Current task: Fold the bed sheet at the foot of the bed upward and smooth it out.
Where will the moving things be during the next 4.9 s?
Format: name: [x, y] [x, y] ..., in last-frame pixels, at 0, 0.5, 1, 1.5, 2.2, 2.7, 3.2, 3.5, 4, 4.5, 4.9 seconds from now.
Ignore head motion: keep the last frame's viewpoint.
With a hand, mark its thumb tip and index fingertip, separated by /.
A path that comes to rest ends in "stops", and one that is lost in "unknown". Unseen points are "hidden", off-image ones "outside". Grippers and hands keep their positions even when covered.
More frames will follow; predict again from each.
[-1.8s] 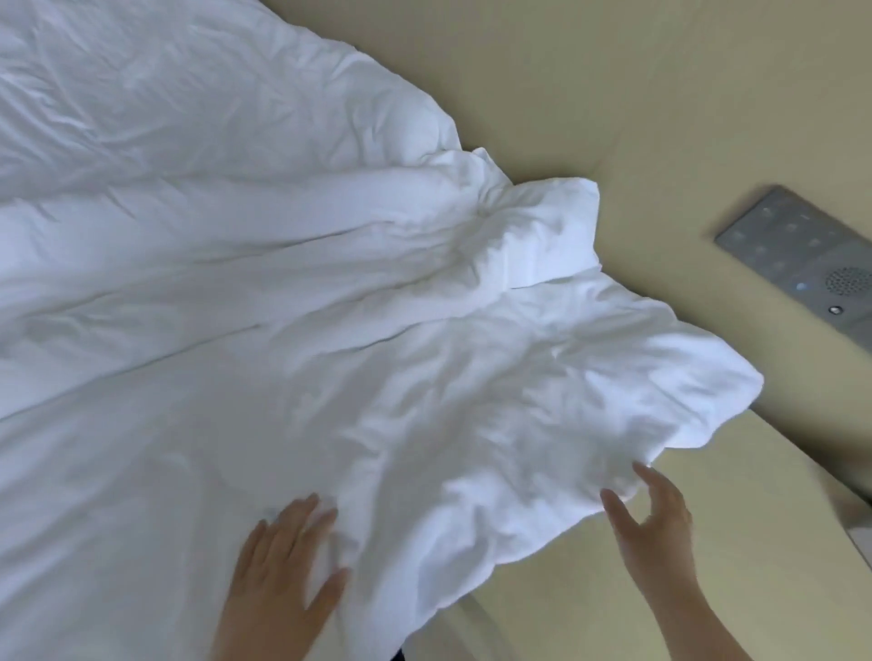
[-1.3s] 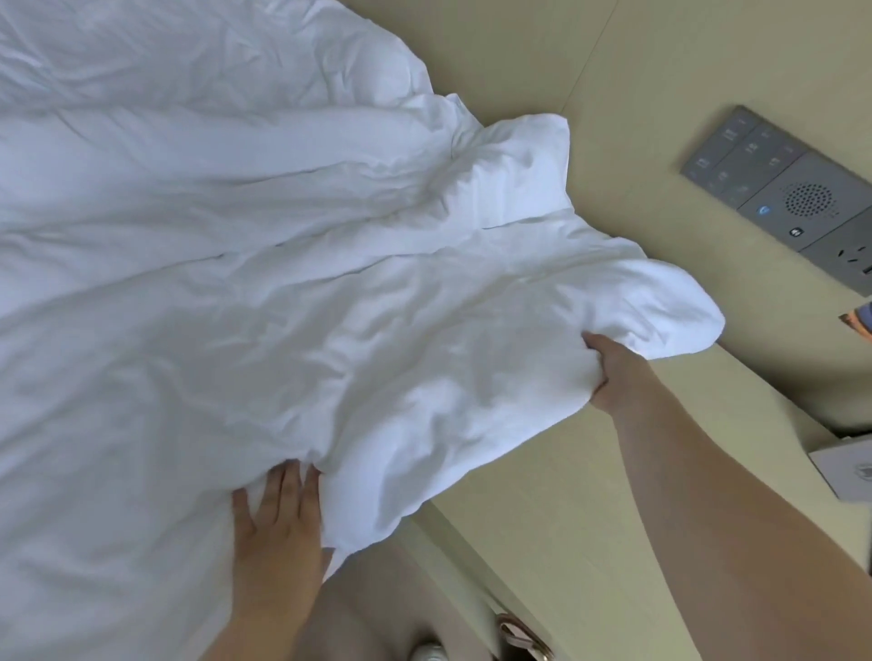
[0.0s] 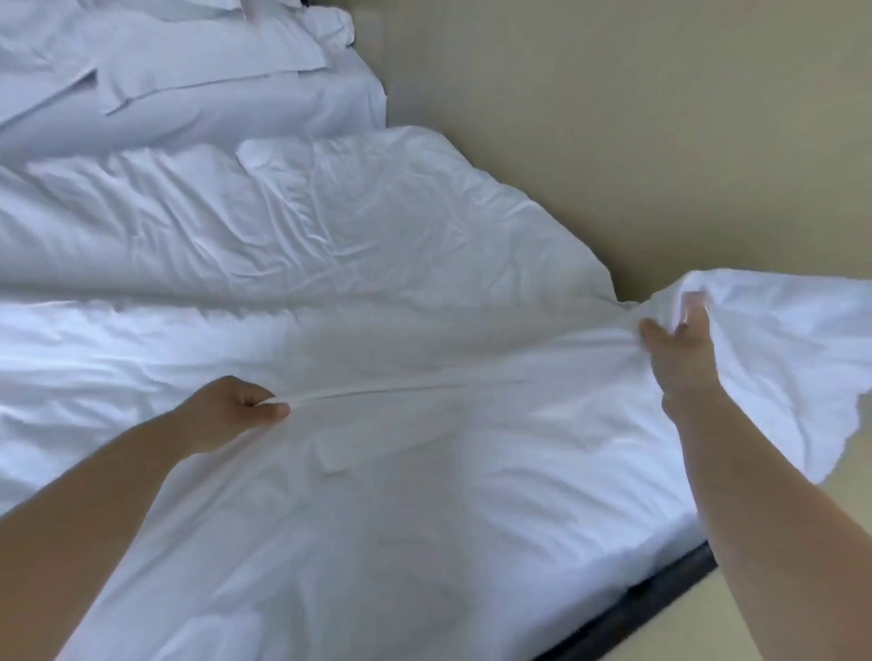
white duvet-like bed sheet: [354, 395] [325, 345] [388, 372] [376, 391] [318, 374] [361, 369] [321, 323] [283, 333] [61, 429] outside outside
left hand: [287, 405]/[271, 421] [384, 593]/[393, 508] [392, 552]/[389, 556] [418, 516]/[403, 545] [243, 509]/[224, 518] unknown
right hand: [641, 316]/[685, 287] [588, 429]/[638, 423] [665, 441]/[693, 441] [650, 448]/[710, 420] [466, 380]/[480, 358] [559, 318]/[575, 322] [410, 296]/[428, 260] [376, 352]/[390, 325] [332, 368]/[348, 331] outside outside

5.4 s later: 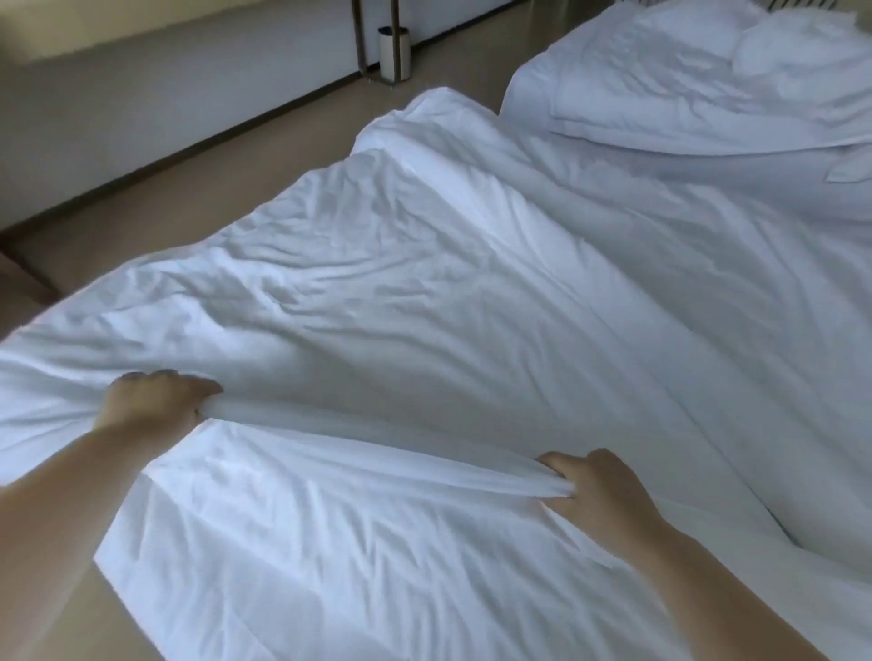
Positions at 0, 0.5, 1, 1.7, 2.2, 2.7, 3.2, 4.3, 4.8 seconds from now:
white duvet-like bed sheet: [477, 368] [481, 326] [396, 330] [252, 214] [307, 222] [267, 271] [217, 333] [253, 198] [347, 250]
left hand: [221, 384]/[231, 386] [380, 246]/[386, 229] [246, 375]/[261, 344] [8, 195]/[38, 186] [106, 307]/[166, 264] unknown
right hand: [520, 486]/[514, 455] [580, 354]/[605, 319] [383, 422]/[425, 399] [219, 297]/[233, 276] [217, 313]/[277, 281] unknown

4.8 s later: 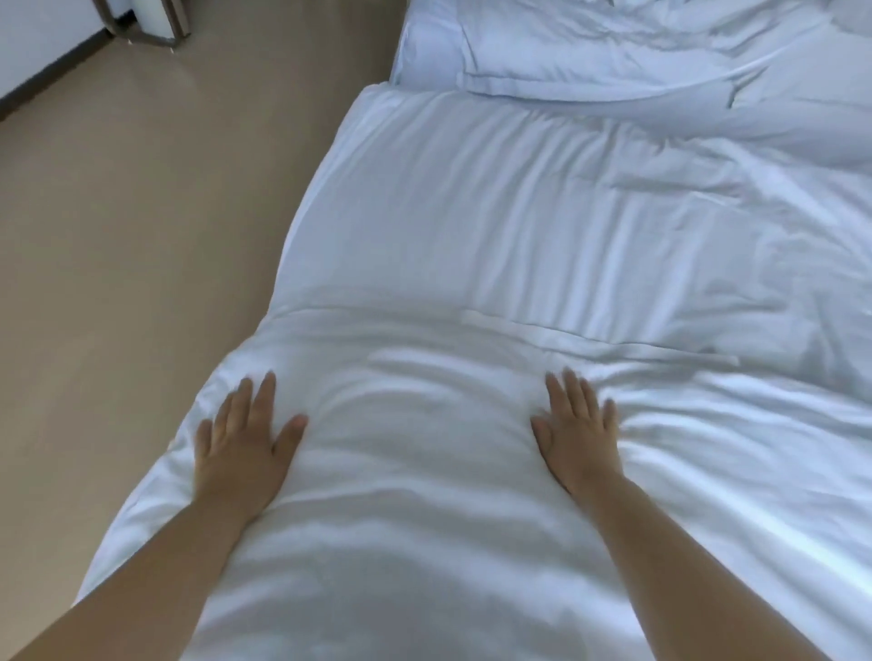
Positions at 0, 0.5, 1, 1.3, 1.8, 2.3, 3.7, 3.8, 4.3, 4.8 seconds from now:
white duvet-like bed sheet: [531, 382] [835, 468] outside outside outside outside outside outside outside outside
left hand: [294, 406]/[260, 359] [580, 510]/[505, 442] outside outside outside outside outside outside outside outside
right hand: [538, 399]/[553, 360] outside outside outside outside outside outside outside outside outside

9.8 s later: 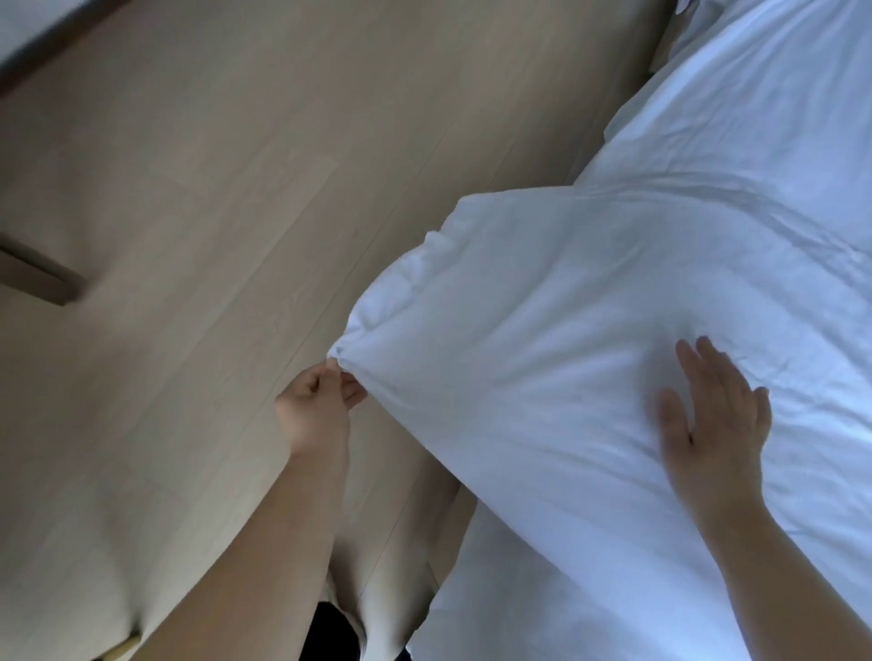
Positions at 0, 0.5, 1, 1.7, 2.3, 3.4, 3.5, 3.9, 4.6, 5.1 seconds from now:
white duvet-like bed sheet: [668, 300] [687, 310] [694, 301] [774, 330] outside outside outside outside outside outside
left hand: [330, 364]/[355, 361] [382, 284]/[431, 276] [345, 346]/[359, 357] [345, 361]/[343, 368] [715, 237]/[728, 194] [726, 215]/[704, 207] [726, 208]/[705, 204] [740, 113]/[731, 122] outside/[782, 24] outside
right hand: [663, 392]/[676, 351] [634, 404]/[645, 359] [651, 431]/[657, 374] [642, 403]/[661, 375] [673, 382]/[658, 367] [650, 481]/[652, 524] [681, 476]/[654, 509] [767, 187]/outside [817, 40]/[858, 42] [814, 54]/[851, 57]

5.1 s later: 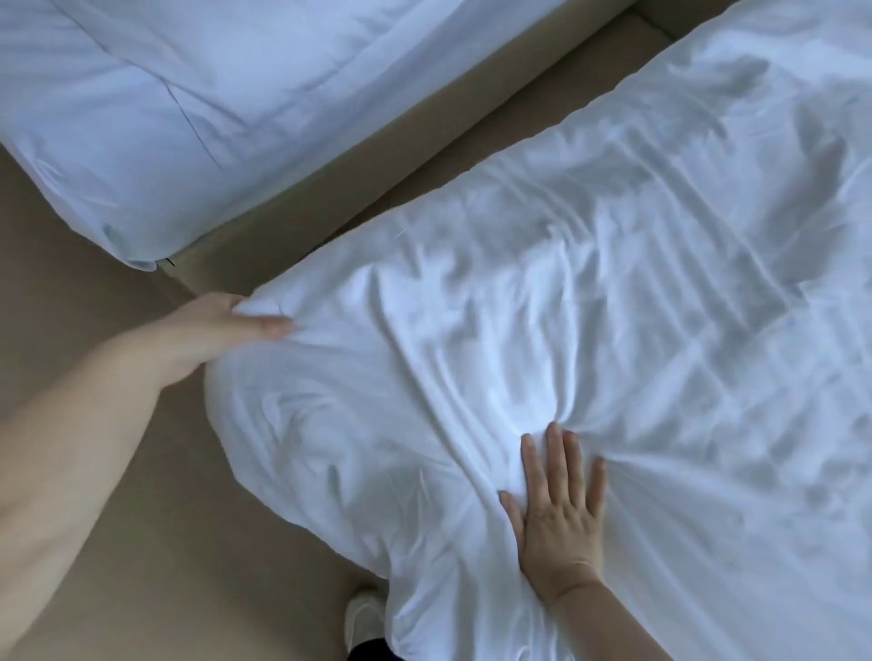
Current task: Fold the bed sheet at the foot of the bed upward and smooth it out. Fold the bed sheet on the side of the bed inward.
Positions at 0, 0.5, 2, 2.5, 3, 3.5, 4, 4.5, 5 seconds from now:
white duvet-like bed sheet: [599, 354] outside outside outside outside outside outside outside outside
left hand: [296, 343]/[301, 327] outside/[415, 592] outside outside outside outside outside outside outside
right hand: [510, 470]/[537, 413] [652, 567]/[620, 496] outside outside outside outside unknown

